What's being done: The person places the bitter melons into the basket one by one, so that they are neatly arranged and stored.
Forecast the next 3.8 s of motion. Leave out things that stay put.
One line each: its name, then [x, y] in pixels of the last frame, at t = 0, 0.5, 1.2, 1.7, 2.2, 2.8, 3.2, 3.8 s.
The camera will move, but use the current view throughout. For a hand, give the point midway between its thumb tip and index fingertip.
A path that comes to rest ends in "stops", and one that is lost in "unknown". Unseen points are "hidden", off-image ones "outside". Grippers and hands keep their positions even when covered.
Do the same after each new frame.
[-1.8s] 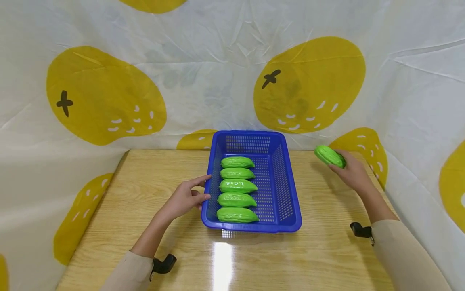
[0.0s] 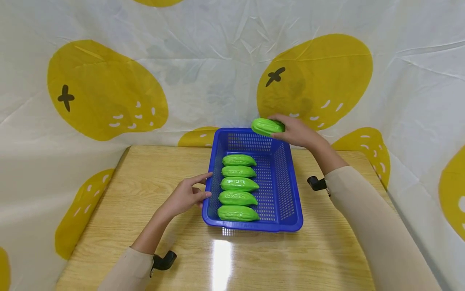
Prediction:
green bitter melon: [269, 128] [255, 130] [242, 141] [240, 147] stops
right hand: [274, 127] [260, 131] [250, 141] [248, 147] [250, 147] [250, 146] [250, 146] [255, 136]

